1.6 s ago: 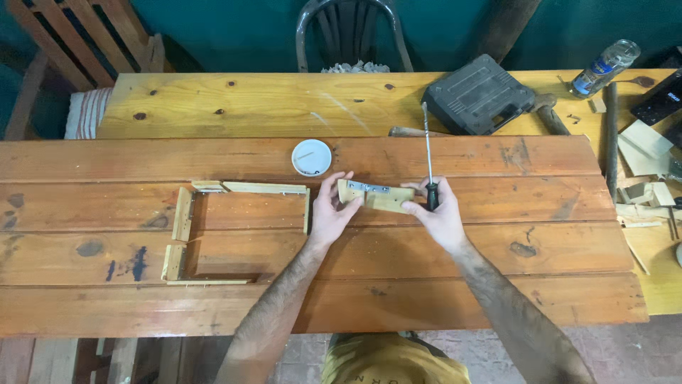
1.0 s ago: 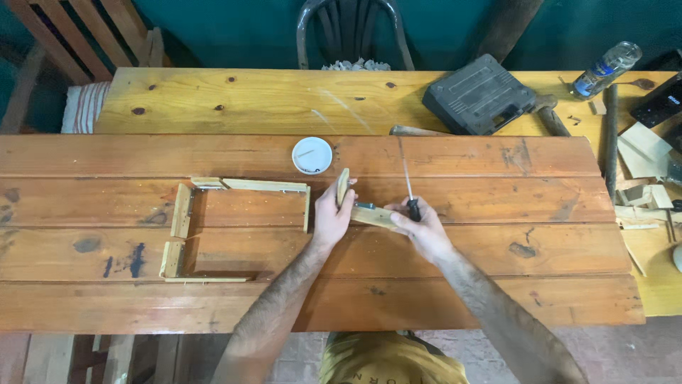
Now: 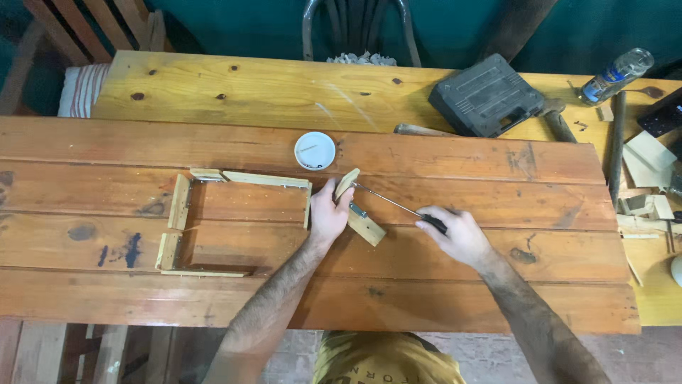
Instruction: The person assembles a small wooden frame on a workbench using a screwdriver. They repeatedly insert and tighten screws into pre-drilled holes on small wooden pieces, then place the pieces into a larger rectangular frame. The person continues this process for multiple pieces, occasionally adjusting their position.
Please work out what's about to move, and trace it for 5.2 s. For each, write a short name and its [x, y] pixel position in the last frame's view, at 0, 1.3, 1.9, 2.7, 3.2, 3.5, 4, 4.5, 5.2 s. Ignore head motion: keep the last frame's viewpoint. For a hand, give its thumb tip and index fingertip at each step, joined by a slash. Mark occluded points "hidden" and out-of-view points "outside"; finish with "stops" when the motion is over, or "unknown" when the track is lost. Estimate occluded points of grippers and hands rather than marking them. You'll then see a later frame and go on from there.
right hand: [419, 224]/[416, 215] [414, 224]/[412, 215] [421, 221]/[416, 215] [419, 216]/[418, 228] [420, 225]/[422, 214] [413, 220]/[412, 222] [413, 202]/[432, 231] [423, 222]/[426, 219] [420, 222]/[418, 233]

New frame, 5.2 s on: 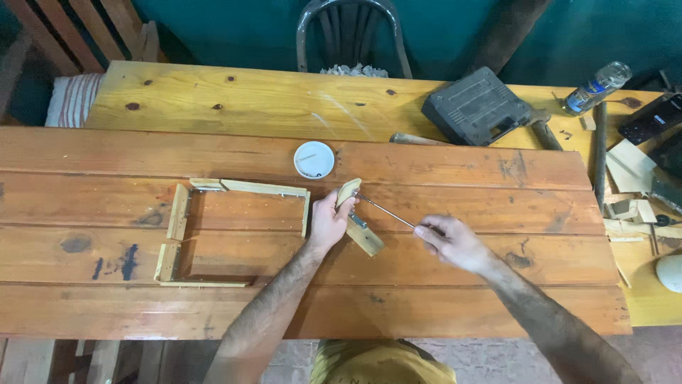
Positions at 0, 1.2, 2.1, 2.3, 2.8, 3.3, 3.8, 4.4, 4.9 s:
screwdriver with black and green handle: [406, 222] [419, 204] [405, 211] stops
L-shaped wooden corner piece with metal bracket: [356, 222] [357, 217] [354, 221] [356, 221] [370, 220] [368, 250] [328, 276] [295, 280] [290, 283]
left hand: [351, 198]/[354, 196] [352, 194]/[350, 186] [355, 197]/[354, 190] [356, 198]/[354, 194] [358, 206]/[356, 193] [359, 252]/[351, 220] [300, 294]/[299, 280] [265, 298]/[259, 291] [265, 304]/[258, 295]
right hand: [420, 229]/[418, 239] [426, 222]/[431, 214] [369, 259]/[366, 245] [378, 251]/[372, 249] [408, 232]/[407, 225] [400, 245]/[409, 226] [348, 251]/[346, 236] [292, 306]/[305, 246] [288, 304]/[294, 253]

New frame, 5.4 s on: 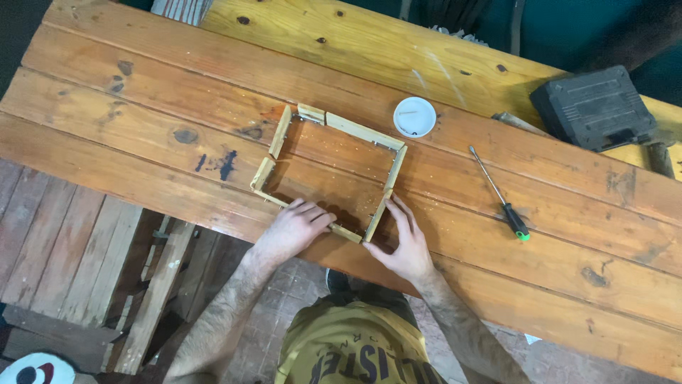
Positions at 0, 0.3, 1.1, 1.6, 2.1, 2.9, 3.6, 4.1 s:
L-shaped wooden corner piece with metal bracket: [371, 227] [370, 227] [368, 227] [369, 226] [369, 228] [368, 229] [369, 229] [395, 223]
left hand: [330, 229]/[326, 224] [331, 231]/[325, 231] [329, 235]/[319, 232] [329, 234]/[321, 229] [330, 237]/[322, 230] [334, 241]/[330, 224] [338, 240]/[335, 219] [391, 239]/[389, 210]
right hand: [365, 243]/[386, 200] [367, 244]/[386, 199] [363, 244]/[384, 201] [363, 243]/[386, 200] [365, 242]/[381, 204] [364, 243]/[385, 202] [372, 240]/[390, 201] [398, 235]/[409, 205]

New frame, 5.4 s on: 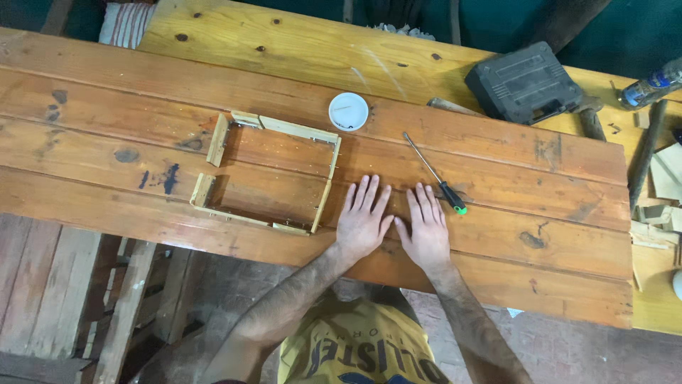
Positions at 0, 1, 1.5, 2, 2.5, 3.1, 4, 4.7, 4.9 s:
screwdriver with black and green handle: [435, 174] [435, 174] [435, 174] [435, 174] [435, 174] [435, 174] [436, 177] [427, 188] [427, 190]
L-shaped wooden corner piece with metal bracket: [317, 220] [317, 220] [317, 220] [304, 224] [328, 215] [382, 196] [384, 187] stops
left hand: [392, 216]/[390, 187] [388, 217]/[387, 190] [355, 230]/[356, 214] [286, 238]/[290, 224] [311, 214]/[320, 210] [373, 201]/[364, 163] [372, 167]/[378, 158] [376, 162]/[371, 161] [374, 161]/[371, 159]
right hand: [397, 219]/[409, 191] [394, 220]/[405, 193] [375, 220]/[372, 195] [325, 212]/[312, 207] [355, 211]/[354, 211] [398, 206]/[396, 208] [437, 193]/[450, 185] [446, 203]/[444, 200] [445, 200]/[444, 200]

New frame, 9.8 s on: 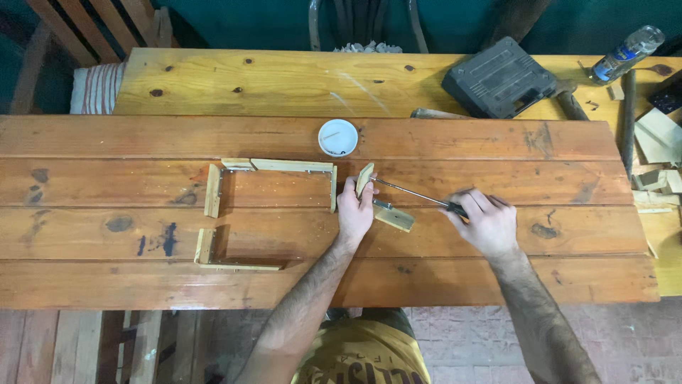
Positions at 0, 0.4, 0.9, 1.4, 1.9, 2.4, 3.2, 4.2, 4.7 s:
screwdriver with black and green handle: [426, 197] [426, 197] [426, 198] [429, 200] [416, 203] [405, 198] [405, 198] [414, 208] [433, 207]
small metal screw: [375, 179] [375, 179] [375, 178] [375, 180] [378, 179] [384, 185] [406, 174] stops
right hand: [445, 207]/[452, 202] [443, 207]/[452, 202] [438, 209]/[449, 203] [449, 211]/[452, 202] [418, 211]/[428, 206] [385, 190]/[389, 185] [407, 183]/[410, 175] [418, 223]/[426, 215] [454, 217]/[456, 216]

